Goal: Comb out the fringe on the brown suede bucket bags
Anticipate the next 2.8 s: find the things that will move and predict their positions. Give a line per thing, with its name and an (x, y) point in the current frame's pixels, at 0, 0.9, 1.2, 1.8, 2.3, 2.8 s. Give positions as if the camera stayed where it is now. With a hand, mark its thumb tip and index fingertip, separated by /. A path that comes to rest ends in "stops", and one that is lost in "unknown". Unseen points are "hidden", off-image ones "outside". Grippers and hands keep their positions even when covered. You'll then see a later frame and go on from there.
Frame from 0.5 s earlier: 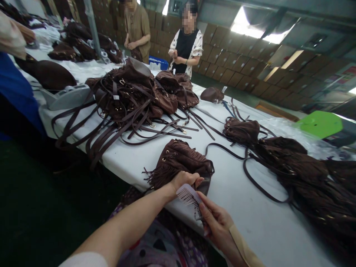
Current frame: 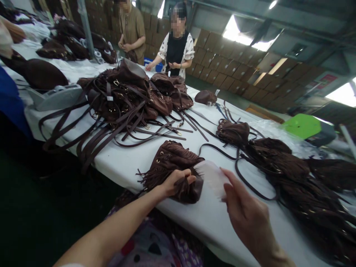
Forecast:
brown suede fringed bucket bag: (175, 169) (176, 174) (179, 191) (181, 207) (185, 192) (186, 191)
pale wide-tooth comb: (213, 179) (178, 199) (191, 231) (214, 196) (200, 201) (204, 196)
left hand: (195, 177)/(188, 182) (168, 162)/(169, 174) (161, 152)/(166, 161) (213, 216)/(214, 185) (194, 165)/(191, 169) (197, 166)/(193, 170)
right hand: (225, 189)/(220, 171) (183, 205)/(175, 195) (201, 224)/(186, 205) (216, 187)/(205, 171) (203, 198)/(198, 190) (212, 203)/(207, 187)

